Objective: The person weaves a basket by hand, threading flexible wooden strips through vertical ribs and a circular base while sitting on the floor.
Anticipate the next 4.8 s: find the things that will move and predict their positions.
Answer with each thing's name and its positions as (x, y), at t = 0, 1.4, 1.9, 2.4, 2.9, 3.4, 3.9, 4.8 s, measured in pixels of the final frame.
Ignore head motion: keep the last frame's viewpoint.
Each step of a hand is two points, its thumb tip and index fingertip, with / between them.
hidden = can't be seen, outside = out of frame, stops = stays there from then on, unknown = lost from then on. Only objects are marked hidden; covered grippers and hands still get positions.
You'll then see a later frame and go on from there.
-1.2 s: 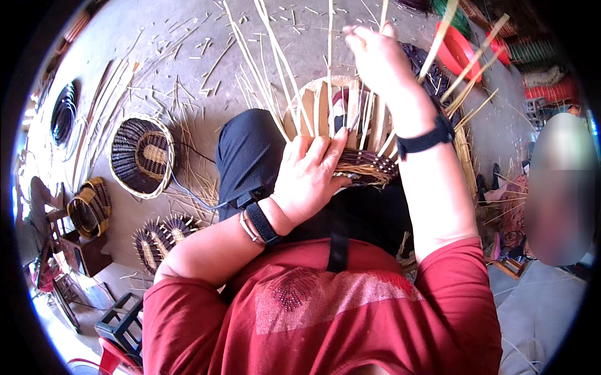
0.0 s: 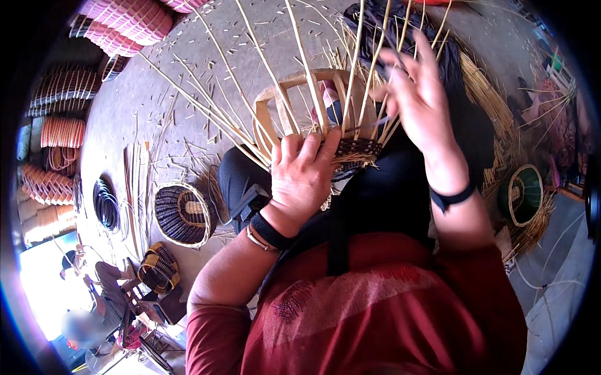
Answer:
unfinished wicker basket on wooden frame: (321, 131) (314, 135) (283, 122) (262, 149) (283, 155) (295, 155) (268, 165) (294, 155)
dark purple weaving strip: (387, 98) (412, 78) (361, 84) (258, 86) (309, 89) (272, 106) (262, 75) (215, 75)
left hand: (339, 174)/(345, 139) (349, 164)/(359, 142) (313, 153)/(297, 120) (267, 202)/(214, 179) (288, 218)/(223, 191) (291, 199)/(269, 184) (264, 133)/(248, 111) (295, 149)/(269, 111)
right hand: (407, 74)/(416, 38) (424, 87)/(428, 66) (389, 123)/(400, 103) (352, 169)/(360, 78) (384, 189)/(400, 89) (349, 167)/(354, 118) (272, 98)/(271, 75) (245, 93)/(247, 90)

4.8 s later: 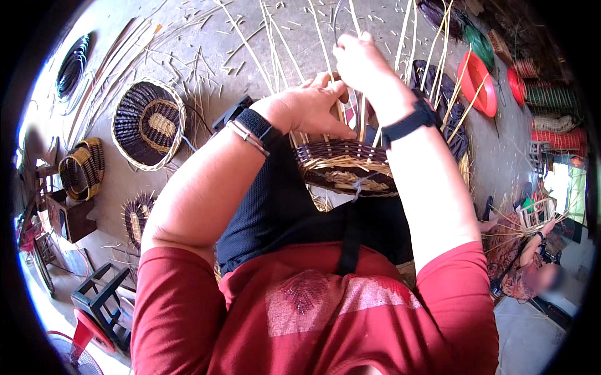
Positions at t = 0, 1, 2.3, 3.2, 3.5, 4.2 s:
unfinished wicker basket on wooden frame: (342, 145) (357, 144) (374, 138) (370, 134) stops
dark purple weaving strip: (336, 23) (417, 79) (424, 86) (420, 60) (465, 159) (445, 108)
left hand: (353, 142)/(345, 92) (368, 103)/(365, 72) (366, 170)/(407, 141) (369, 175)/(390, 148) (375, 176)/(397, 152) (384, 186)/(411, 154)
right hand: (347, 62)/(345, 60) (440, 133)/(428, 130) (443, 159)/(434, 153) (419, 83)/(425, 85) (506, 160)/(506, 152) (431, 122)/(423, 117)

